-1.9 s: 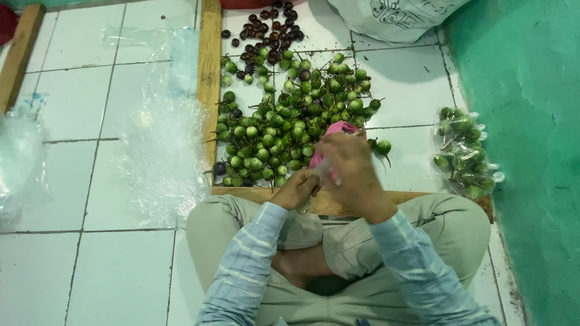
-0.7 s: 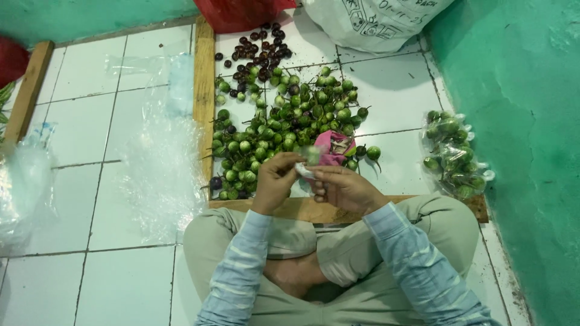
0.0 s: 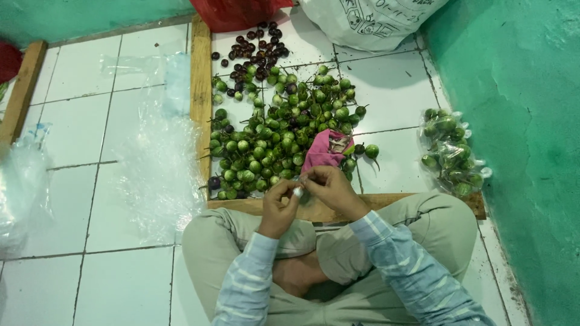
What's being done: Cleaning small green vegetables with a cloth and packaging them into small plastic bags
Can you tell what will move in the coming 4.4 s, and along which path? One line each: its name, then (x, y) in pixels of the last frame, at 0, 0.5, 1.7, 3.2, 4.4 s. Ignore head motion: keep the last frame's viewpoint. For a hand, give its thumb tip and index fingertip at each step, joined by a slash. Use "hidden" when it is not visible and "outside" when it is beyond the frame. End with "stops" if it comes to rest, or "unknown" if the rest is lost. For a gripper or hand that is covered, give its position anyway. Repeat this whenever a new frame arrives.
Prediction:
small clear plastic bag of green eggplants: (302, 190) (296, 190) (296, 186) (425, 96) (431, 102)
pink cloth: (326, 149) (326, 149) (326, 149) (326, 149) (332, 160)
left hand: (299, 189)/(304, 186) (291, 189)/(294, 185) (284, 176)/(286, 181) (421, 95)/(422, 79) (362, 131)/(362, 122)
right hand: (301, 182)/(298, 178) (300, 195)/(292, 179) (298, 198)/(295, 178) (419, 115)/(439, 103) (394, 123)/(403, 107)

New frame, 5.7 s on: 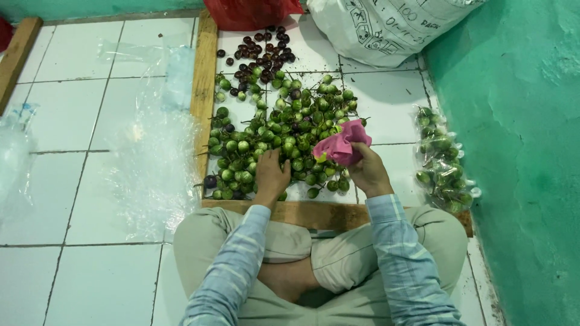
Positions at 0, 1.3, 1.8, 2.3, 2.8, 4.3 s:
pink cloth: (342, 144) (327, 149) (315, 151) (331, 147) (312, 159) (309, 158)
left hand: (287, 159)/(280, 150) (293, 155)/(287, 147) (315, 167)/(314, 168) (318, 164)/(324, 169) (306, 167)/(310, 168) (311, 180)/(296, 145)
right hand: (347, 143)/(352, 138) (327, 149)/(332, 141) (311, 157)/(323, 124) (328, 144)/(329, 139) (308, 162)/(312, 144) (301, 159)/(301, 154)

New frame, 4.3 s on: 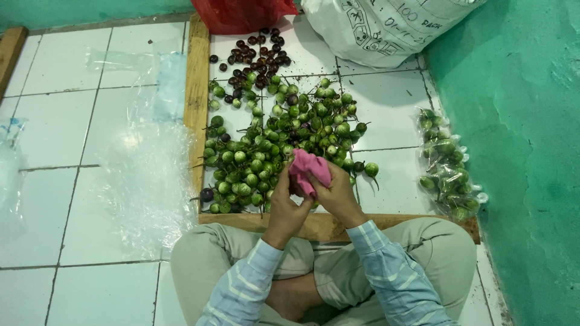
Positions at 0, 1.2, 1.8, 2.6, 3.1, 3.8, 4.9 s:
pink cloth: (309, 171) (305, 172) (313, 167) (321, 162) (317, 169) (321, 168) (299, 177)
small round green eggplant: hidden (285, 176) (293, 174) (297, 174) (299, 178) (300, 177) hidden
left hand: (312, 197)/(295, 160) (280, 170)/(286, 173) (295, 176)/(294, 166) (296, 179)/(294, 166) (296, 179)/(295, 170) (298, 180)/(294, 166) (296, 183)/(295, 178)
right hand: (300, 176)/(300, 170) (303, 165)/(296, 180) (306, 164)/(303, 162) (328, 153)/(343, 130) (320, 163)/(317, 158) (319, 158)/(326, 152) (299, 179)/(302, 170)

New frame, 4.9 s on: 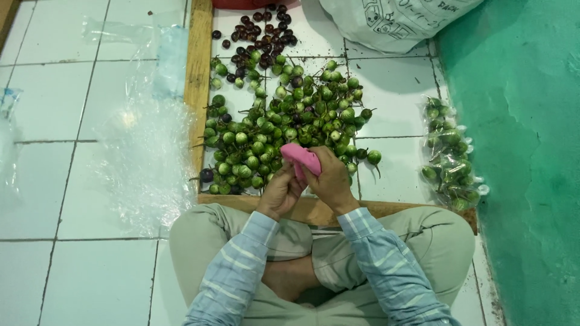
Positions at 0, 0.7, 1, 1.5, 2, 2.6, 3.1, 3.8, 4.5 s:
pink cloth: (302, 160) (303, 156) (305, 154) (305, 159) (307, 159) (300, 159) (332, 146) (357, 144) (338, 148)
small round green eggplant: hidden hidden hidden hidden hidden hidden (291, 183) (313, 211) (305, 209)
left hand: (298, 167)/(297, 162) (301, 161)/(303, 161) (297, 160)/(296, 154) (306, 176)/(304, 168) (299, 159)/(296, 156) (299, 166)/(297, 165) (300, 189)/(296, 181) (308, 213)/(300, 206) (256, 166)/(244, 159)
right hand: (302, 163)/(306, 154) (301, 160)/(307, 150) (304, 159)/(310, 153) (298, 165)/(306, 155) (307, 157)/(310, 147) (301, 165)/(309, 161) (329, 148)/(335, 147) (352, 140)/(358, 139) (343, 134)/(336, 138)

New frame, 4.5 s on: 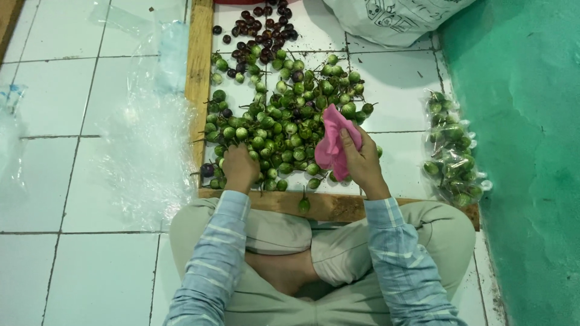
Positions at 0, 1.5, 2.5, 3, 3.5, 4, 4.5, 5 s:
pink cloth: (335, 141) (298, 154) (300, 153) (317, 147) (300, 155) (292, 158) (304, 158) (316, 143)
left hand: (255, 160)/(243, 153) (300, 160)/(301, 162) (291, 153)/(291, 157) (282, 145)/(287, 144) (294, 152)/(299, 151) (283, 152)/(285, 151) (307, 169)/(301, 158) (296, 161)/(293, 153)
right hand: (341, 127)/(334, 131) (298, 157)/(299, 145) (292, 157)/(298, 141) (318, 138)/(314, 133) (299, 156)/(303, 152) (293, 164)/(290, 149) (299, 161)/(299, 154) (318, 135)/(315, 131)

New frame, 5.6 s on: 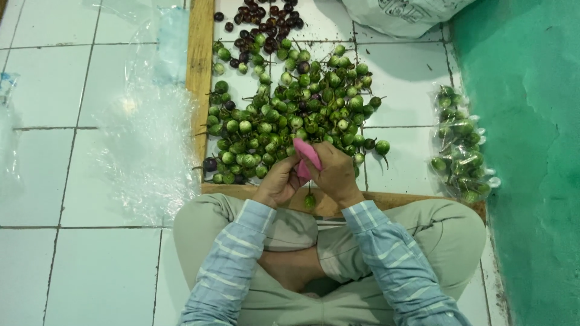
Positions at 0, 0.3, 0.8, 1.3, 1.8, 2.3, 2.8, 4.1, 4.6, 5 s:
pink cloth: (306, 157) (325, 147) (334, 139) (350, 140) (439, 126) (472, 117) (463, 119) (336, 141) (322, 152) (317, 154)
small round green eggplant: (304, 152) (305, 151) (302, 174) (300, 201) hidden hidden hidden (299, 205) stops
round dark green eggplant: (382, 147) (382, 147) (382, 147) hidden hidden hidden hidden (320, 152) hidden hidden
left hand: (301, 156)/(303, 157) (311, 158)/(304, 140) (310, 178)/(295, 157) (298, 202)/(290, 199) (346, 181)/(338, 169) (391, 151)/(397, 144) (375, 153)/(377, 148) (313, 143)/(317, 149) (312, 148)/(316, 152) (307, 155)/(310, 160)
right hand: (302, 158)/(310, 153) (325, 139)/(325, 131) (334, 140)/(337, 132) (350, 130)/(354, 126) (451, 112)/(452, 117) (472, 104)/(472, 103) (466, 105)/(465, 102) (343, 128)/(339, 137) (317, 143)/(324, 149) (314, 148)/(323, 159)

